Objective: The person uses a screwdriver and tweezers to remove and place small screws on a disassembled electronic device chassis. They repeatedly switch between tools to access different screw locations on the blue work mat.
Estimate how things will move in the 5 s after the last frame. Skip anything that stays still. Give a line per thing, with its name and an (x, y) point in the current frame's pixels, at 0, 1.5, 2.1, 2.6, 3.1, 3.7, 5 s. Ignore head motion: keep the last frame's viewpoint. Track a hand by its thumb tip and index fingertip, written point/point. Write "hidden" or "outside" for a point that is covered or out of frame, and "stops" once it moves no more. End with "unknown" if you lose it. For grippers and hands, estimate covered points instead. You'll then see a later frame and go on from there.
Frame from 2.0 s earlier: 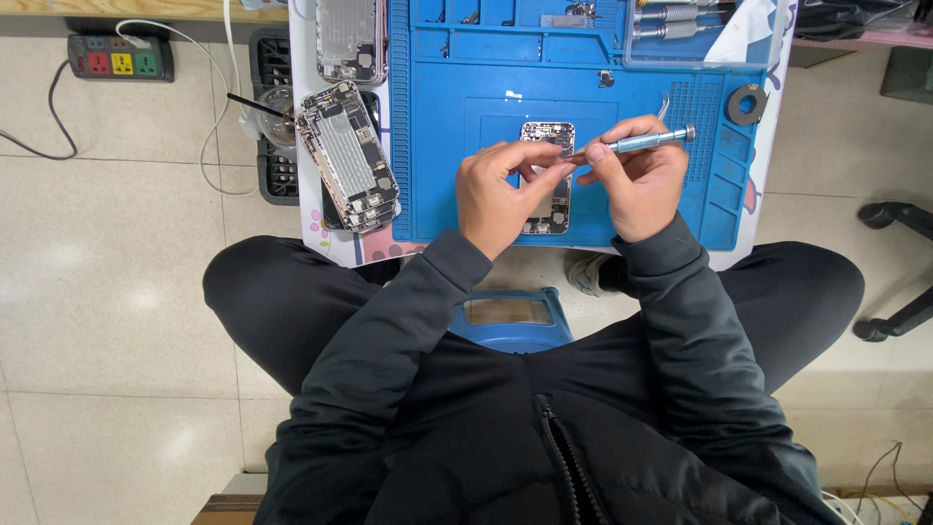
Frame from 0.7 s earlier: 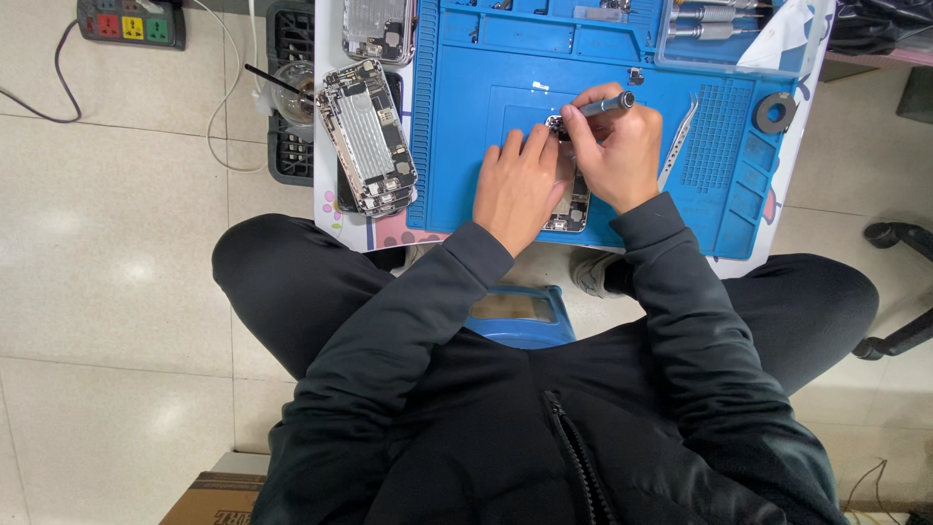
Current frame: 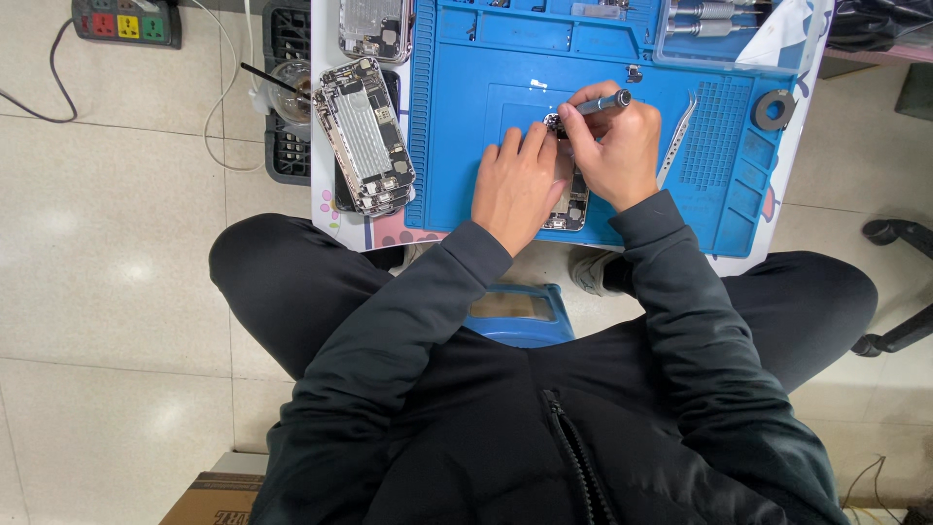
right hand: (563, 106)/(569, 111) (570, 95)/(566, 87) (573, 92)/(567, 84) (575, 99)/(564, 85) (566, 94)/(562, 81) (559, 94)/(568, 92) (559, 91)/(562, 79)

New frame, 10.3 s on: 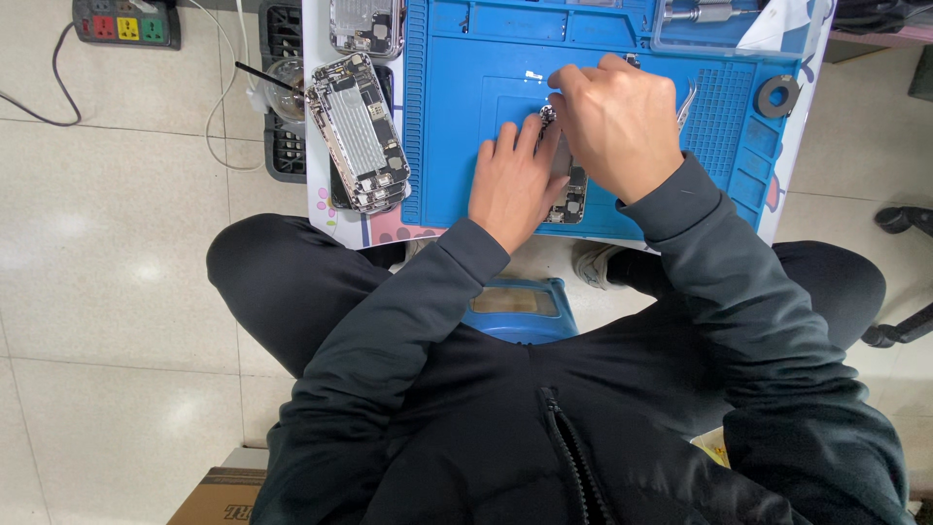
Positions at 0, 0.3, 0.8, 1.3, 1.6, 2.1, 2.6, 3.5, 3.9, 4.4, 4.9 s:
light blue precision screwdriver: hidden hidden hidden hidden hidden (607, 109) (691, 105) (743, 160) (741, 163) hidden hidden
left hand: (561, 175)/(554, 123) (561, 174)/(553, 126) (561, 174)/(551, 132) (562, 174)/(554, 126) (560, 175)/(554, 125) (570, 176)/(548, 122) (581, 169)/(553, 110) stops
right hand: (556, 92)/(562, 82) (558, 87)/(558, 69) (560, 95)/(557, 84) (561, 93)/(558, 84) (555, 95)/(564, 90) (586, 103)/(587, 86) (685, 118)/(697, 96) (741, 152)/(772, 124) (730, 156)/(768, 132) (704, 103)/(704, 110) (685, 128)/(691, 99)

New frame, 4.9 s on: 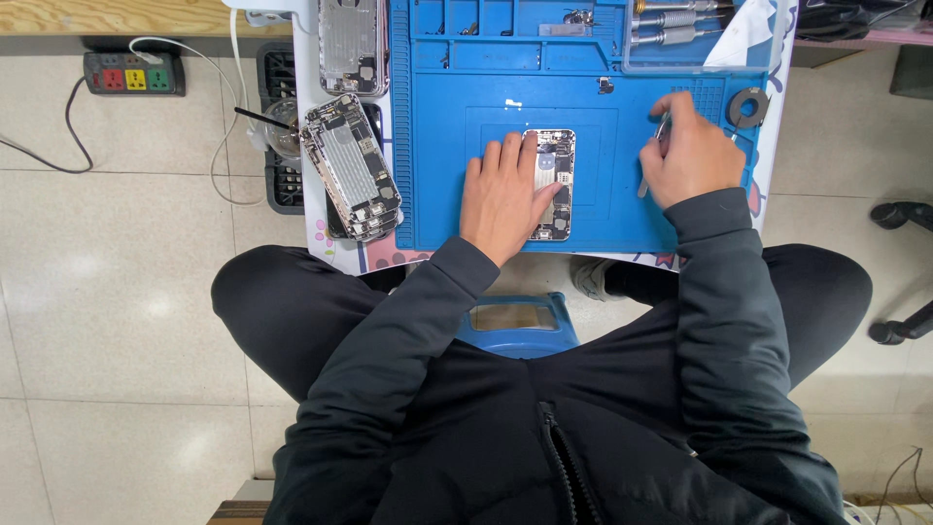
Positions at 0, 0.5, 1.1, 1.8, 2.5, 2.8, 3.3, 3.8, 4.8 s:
curved metal tweezers: (656, 144) (644, 147) (636, 135) (626, 132) (616, 130) (584, 119) (557, 89) (549, 82) (544, 86)
right hand: (658, 142)/(661, 115) (652, 139)/(635, 143) (634, 121)/(643, 107) (614, 129)/(617, 122) (607, 122)/(604, 119) (578, 107)/(577, 103) (556, 86)/(555, 84) (550, 84)/(549, 84) (547, 84)/(545, 83)

